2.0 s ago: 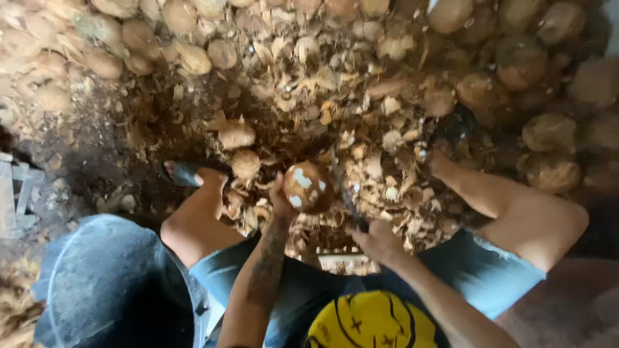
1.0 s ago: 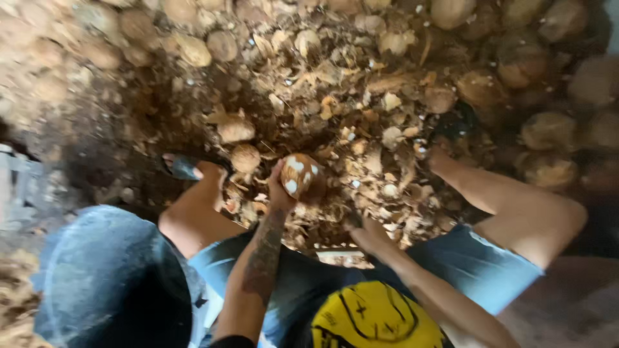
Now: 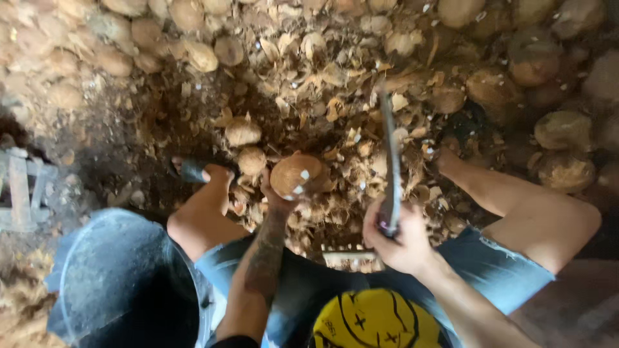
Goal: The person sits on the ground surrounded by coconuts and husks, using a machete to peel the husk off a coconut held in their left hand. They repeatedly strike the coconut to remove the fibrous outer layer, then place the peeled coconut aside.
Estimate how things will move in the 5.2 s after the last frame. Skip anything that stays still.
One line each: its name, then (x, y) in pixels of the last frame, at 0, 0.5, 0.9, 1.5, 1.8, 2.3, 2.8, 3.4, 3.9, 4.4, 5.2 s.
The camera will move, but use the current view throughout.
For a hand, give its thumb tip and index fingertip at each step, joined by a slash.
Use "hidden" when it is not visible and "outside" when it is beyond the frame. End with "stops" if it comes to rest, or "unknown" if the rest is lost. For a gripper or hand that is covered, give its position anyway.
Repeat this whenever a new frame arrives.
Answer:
shelled brown coconut with white patches: (297, 177) (302, 183) (305, 179) (300, 178) (300, 181) (302, 183) (306, 186) (303, 178) (307, 183) (307, 186) (315, 184)
machete: (392, 164) (355, 204) (355, 212) (342, 207) (368, 179) (345, 192) (369, 228) (360, 202) (369, 210) (351, 202) (350, 199)
left hand: (266, 165)/(296, 157) (275, 169)/(300, 167) (283, 168)/(300, 166) (282, 171)/(299, 167) (277, 169)/(298, 165) (279, 172)/(300, 166) (282, 170)/(305, 163) (270, 167)/(292, 158) (280, 169)/(303, 165) (286, 171)/(304, 166) (305, 170)/(313, 169)
right hand: (364, 229)/(367, 239) (363, 238)/(359, 239) (365, 247)/(368, 256) (352, 246)/(352, 246) (363, 231)/(369, 223) (357, 237)/(361, 249) (365, 247)/(364, 245) (365, 239)/(371, 250) (366, 238)/(364, 236) (359, 246)/(365, 243) (367, 239)/(369, 234)

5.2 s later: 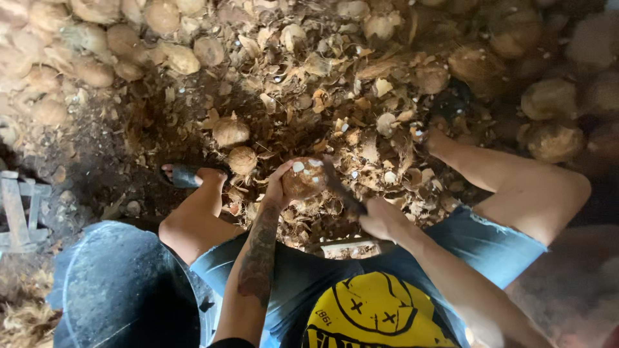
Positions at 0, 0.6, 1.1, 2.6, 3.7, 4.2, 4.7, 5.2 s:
shelled brown coconut with white patches: (305, 178) (306, 171) (305, 180) (298, 180) (408, 108) outside outside outside
machete: (341, 189) (343, 185) (335, 208) (344, 154) (360, 174) stops
left hand: (293, 165)/(301, 163) (288, 159)/(302, 163) (301, 168)/(310, 164) (282, 161)/(294, 169) (396, 81)/(399, 102) outside outside outside
right hand: (361, 228)/(363, 222) (357, 227)/(364, 228) (364, 233)/(363, 223) (351, 192)/(358, 183) (386, 132)/(420, 101) unknown

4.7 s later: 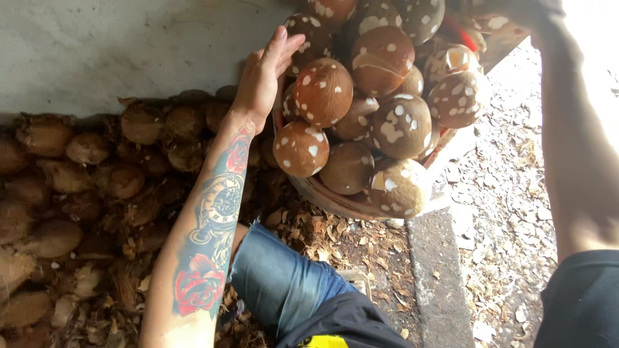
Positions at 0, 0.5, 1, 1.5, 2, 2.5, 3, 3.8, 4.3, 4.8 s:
shelled brown coconut with white patches: (491, 12) (479, 22) hidden hidden hidden hidden hidden hidden hidden hidden
machete: (232, 310) (232, 310) (232, 310) (232, 310) (238, 298) (237, 298) (224, 317) outside outside (248, 308)
left hand: (279, 37)/(303, 39) (280, 34)/(303, 39) (106, 72)/(146, 59) outside outside outside outside outside outside outside
right hand: (471, 13)/(503, 14) (460, 30)/outside (337, 67)/(344, 35) (103, 190)/(84, 191) (261, 300)/(247, 286) (262, 297)/(256, 286) (245, 325)/(247, 320) outside outside outside

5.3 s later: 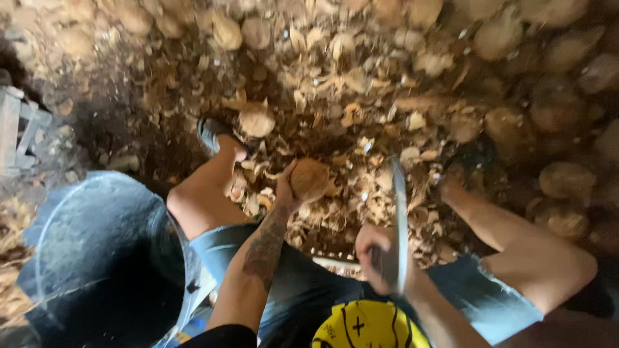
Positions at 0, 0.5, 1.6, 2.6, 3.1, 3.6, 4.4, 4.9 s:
machete: (399, 227) (377, 205) (345, 218) (340, 207) (360, 212) (358, 228) (397, 219) (367, 189)
left hand: (296, 162)/(312, 164) (299, 159)/(313, 163) (305, 163)/(317, 167) (308, 163)/(317, 168) (304, 159)/(317, 160) (309, 163)/(321, 165) (304, 161)/(317, 164) (300, 154)/(317, 157)
right hand: (366, 253)/(364, 256) (358, 251)/(359, 255) (351, 266)/(353, 266) (351, 264)/(353, 267) (359, 248)/(364, 264) (355, 257)/(357, 258) (372, 247)/(369, 251) (361, 246)/(360, 248)

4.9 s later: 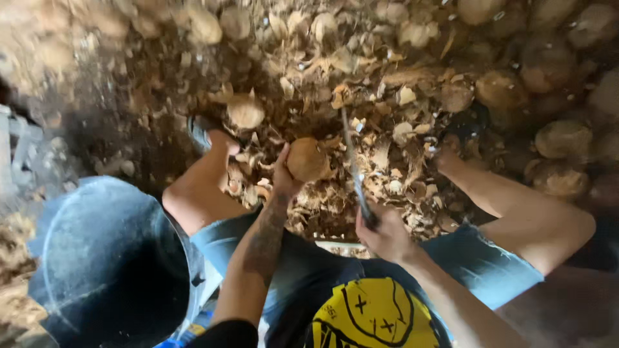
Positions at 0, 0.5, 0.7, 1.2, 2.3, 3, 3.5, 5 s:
machete: (355, 172) (352, 193) (392, 239) (361, 179) (325, 209) (372, 224) (343, 200) (407, 212)
right hand: (359, 231)/(358, 234) (357, 242)/(361, 247) (352, 239)/(356, 241) (353, 248)/(357, 250) (343, 255)/(350, 257) (352, 241)/(352, 243) (350, 254)/(355, 257) (363, 228)/(364, 235)

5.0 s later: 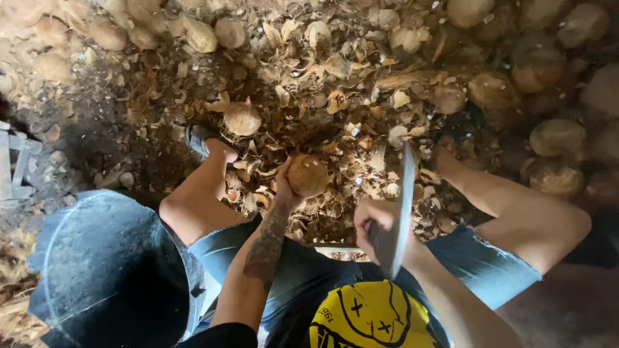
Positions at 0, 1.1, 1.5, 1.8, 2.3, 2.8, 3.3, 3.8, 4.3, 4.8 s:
machete: (400, 213) (381, 187) (343, 196) (348, 207) (363, 199) (358, 198) (359, 214) (352, 213) (343, 224) (355, 167)
left hand: (290, 160)/(306, 162) (285, 156)/(303, 155) (283, 158)/(304, 157) (277, 153)/(303, 149) (293, 154)/(314, 155) (293, 157)/(308, 157) (295, 160)/(309, 158) (289, 162)/(304, 156) (300, 159)/(313, 162) (299, 157)/(309, 157)
right hand: (358, 231)/(359, 237) (357, 243)/(359, 244) (357, 248)/(358, 253) (347, 261)/(355, 265) (363, 277)/(364, 275) (371, 241)/(370, 244) (359, 242)/(366, 255) (351, 245)/(355, 250) (348, 280)/(355, 262) (358, 235)/(362, 232)

